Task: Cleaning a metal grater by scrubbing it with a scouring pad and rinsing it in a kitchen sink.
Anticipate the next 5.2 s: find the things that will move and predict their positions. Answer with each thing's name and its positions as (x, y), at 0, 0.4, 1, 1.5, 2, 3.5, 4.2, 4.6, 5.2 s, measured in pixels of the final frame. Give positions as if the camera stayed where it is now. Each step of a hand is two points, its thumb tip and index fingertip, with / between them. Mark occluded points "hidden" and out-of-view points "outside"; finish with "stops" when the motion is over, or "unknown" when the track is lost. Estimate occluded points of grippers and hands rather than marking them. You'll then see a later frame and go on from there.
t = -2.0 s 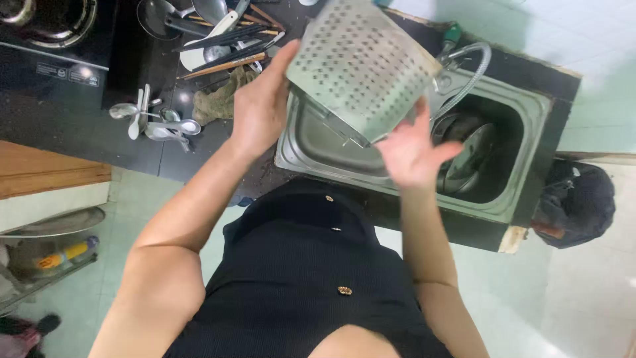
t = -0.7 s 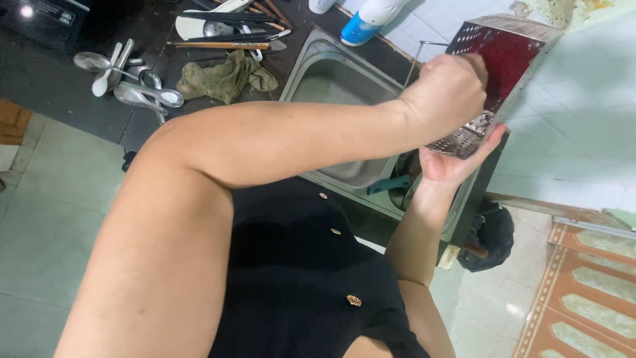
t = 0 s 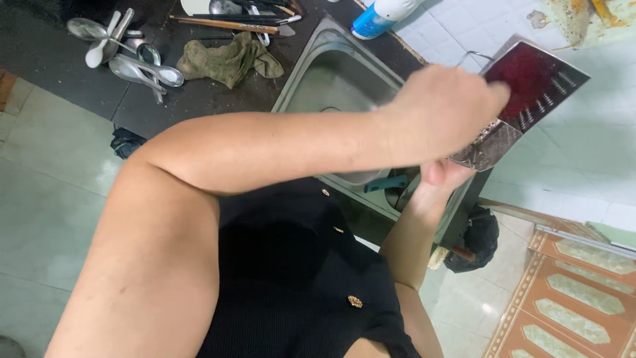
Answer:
perforated metal grater-like box: (517, 107) (494, 102) (505, 96) (486, 88) (488, 91) (478, 96) (480, 94) (477, 94) (464, 95)
red scouring pad: (525, 80) (518, 69) (517, 69) (497, 61) (498, 76) (493, 75) (489, 95) (488, 97) (473, 108)
metal fork: hidden hidden hidden hidden hidden hidden (468, 91) (457, 91) (439, 102)
left hand: (474, 111)/(474, 105) (475, 76)/(471, 67) (475, 86)/(475, 85) (447, 91)/(448, 89) (446, 79)/(459, 81) (448, 89)/(448, 89) (432, 94)/(442, 91) (424, 93)/(429, 94) (395, 114)/(409, 103)
right hand: (490, 139)/(484, 106) (483, 127)/(484, 101) (504, 118)/(492, 91) (510, 124)/(489, 91) (507, 119)/(485, 91) (499, 127)/(477, 96) (491, 125)/(468, 95) (489, 115)/(464, 91) (494, 117)/(471, 87)

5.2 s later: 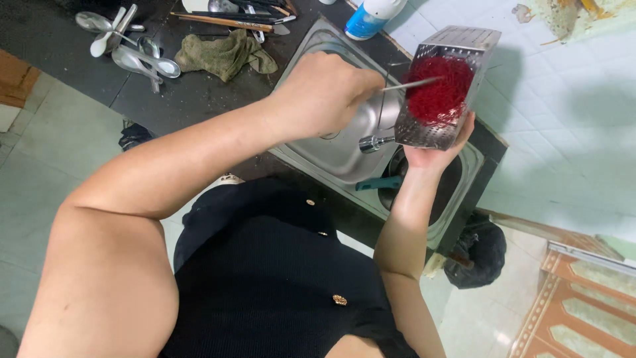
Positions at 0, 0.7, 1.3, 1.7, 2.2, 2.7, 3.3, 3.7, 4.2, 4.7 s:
perforated metal grater-like box: (445, 88) (439, 91) (435, 104) (434, 100) (434, 98) (433, 100) (440, 108) (460, 117) (451, 117) (452, 111)
red scouring pad: (438, 91) (444, 101) (439, 131) (427, 130) (434, 131) (439, 127) (439, 133) (457, 133) (455, 141) (458, 140)
metal fork: (405, 86) (410, 91) (422, 124) hidden hidden hidden hidden hidden hidden hidden
left hand: (363, 97)/(377, 87) (393, 93)/(399, 87) (385, 122)/(402, 114) (392, 142)/(389, 141) (397, 127)/(396, 126) (407, 127)/(406, 123) (396, 130)/(395, 129) (417, 146)/(419, 141) (400, 138)/(405, 131) (418, 127)/(422, 115)
right hand: (474, 111)/(452, 80) (472, 113)/(450, 85) (452, 134)/(434, 113) (454, 135)/(443, 111) (453, 131)/(437, 108) (455, 132)/(441, 107) (467, 137)/(447, 112) (466, 142)/(461, 119) (472, 150)/(460, 131) (472, 147)/(460, 126)

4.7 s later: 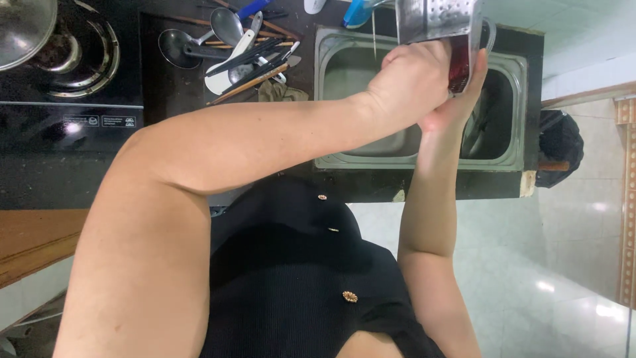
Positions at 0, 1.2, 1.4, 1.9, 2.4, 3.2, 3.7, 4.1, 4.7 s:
perforated metal grater-like box: (441, 33) (420, 49) (413, 48) (400, 54) (404, 51) (417, 45) (438, 45) (408, 41) (422, 35)
red scouring pad: (458, 64) (426, 78) (412, 77) (411, 85) (417, 83) (421, 76) (421, 78) (424, 70) (431, 64)
metal fork: hidden (392, 49) (418, 32) (390, 66) hidden hidden hidden hidden hidden
left hand: (407, 75)/(403, 61) (347, 62)/(359, 53) (395, 54)/(396, 46) (398, 74)/(396, 69) (379, 108)/(377, 105) (394, 104)/(393, 100) (387, 84)/(386, 80) (399, 104)/(395, 99) (392, 94)/(388, 82)
right hand: (487, 57)/(459, 43) (459, 67)/(426, 54) (452, 61)/(415, 61) (440, 70)/(397, 60) (449, 71)/(419, 54) (460, 62)/(437, 45) (456, 68)/(428, 54) (450, 62)/(424, 48) (468, 58)/(436, 43)

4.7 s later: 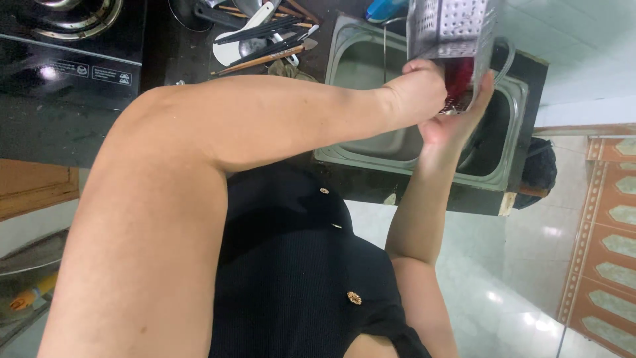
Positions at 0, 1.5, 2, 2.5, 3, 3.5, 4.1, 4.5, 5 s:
perforated metal grater-like box: (453, 47) (467, 53) (460, 53) (461, 47) (447, 51) (479, 49) (462, 49) (480, 58) (470, 56)
red scouring pad: (457, 78) (460, 93) (468, 93) (472, 78) (453, 81) (481, 82) (478, 83) (477, 84) (469, 79)
left hand: (412, 100)/(411, 87) (414, 108)/(409, 108) (420, 104)/(416, 101) (418, 93)/(415, 83) (420, 106)/(419, 105) (445, 89)/(442, 87) (451, 106)/(446, 105) (433, 113)/(431, 112) (420, 94)/(419, 84)
right hand: (493, 79)/(465, 58) (495, 79)/(476, 54) (492, 85)/(468, 62) (478, 74)/(457, 58) (489, 75)/(460, 52) (487, 83)/(465, 59) (494, 85)/(465, 59) (512, 92)/(490, 68) (507, 87)/(477, 60)

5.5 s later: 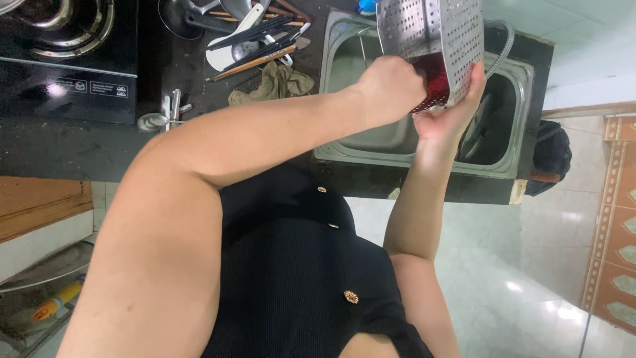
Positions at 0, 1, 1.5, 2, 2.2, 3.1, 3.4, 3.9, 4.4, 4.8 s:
perforated metal grater-like box: (434, 47) (433, 47) (408, 56) (408, 58) (413, 57) (416, 59) (414, 60) (415, 60) stops
red scouring pad: (434, 79) (433, 75) (417, 84) (407, 90) (412, 90) (419, 84) (423, 82) (430, 88) (430, 90) (428, 95)
metal fork: hidden hidden hidden hidden hidden (380, 62) (389, 72) (403, 88) (415, 102) (418, 98)
left hand: (400, 98)/(397, 98) (389, 80)/(394, 67) (386, 92)/(383, 91) (367, 95)/(372, 96) (376, 90)/(383, 89) (346, 78)/(366, 67) (359, 105)/(365, 105) (396, 102)/(393, 97) (393, 102)/(386, 105) (396, 111)/(394, 110)
right hand: (483, 65)/(461, 42) (485, 63)/(449, 42) (460, 62)/(432, 49) (460, 64)/(435, 49) (463, 69)/(436, 54) (454, 83)/(420, 71) (454, 80)/(421, 65) (458, 82)/(426, 68) (462, 86)/(434, 70) (461, 85)/(434, 68)

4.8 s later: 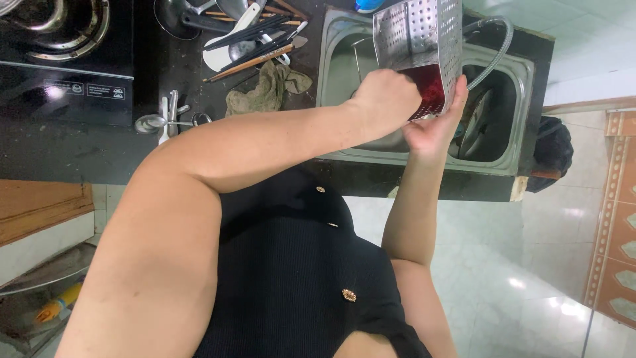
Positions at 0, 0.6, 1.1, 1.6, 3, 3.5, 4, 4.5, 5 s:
perforated metal grater-like box: (421, 56) (431, 55) (437, 53) (436, 61) (435, 74) (436, 86) (423, 85) stops
red scouring pad: (430, 89) (438, 76) (440, 77) (450, 49) (456, 54) (459, 70) (445, 57) (434, 58) (429, 58)
metal fork: (420, 93) (424, 87) (414, 71) (426, 38) hidden (428, 79) (374, 87) (334, 93) (303, 98)
left hand: (397, 107)/(396, 106) (400, 99)/(401, 89) (377, 88)/(390, 65) (375, 65)/(400, 30) (402, 71)/(403, 66) (384, 75)/(393, 68) (413, 73)/(412, 66) (349, 53)/(354, 49) (303, 87)/(316, 71)
right hand: (465, 78)/(437, 61) (471, 82)/(442, 64) (474, 85)/(442, 65) (459, 89)/(432, 74) (458, 94)/(436, 73) (465, 101)/(445, 78) (454, 102)/(430, 78) (455, 97)/(434, 81) (459, 107)/(439, 84)

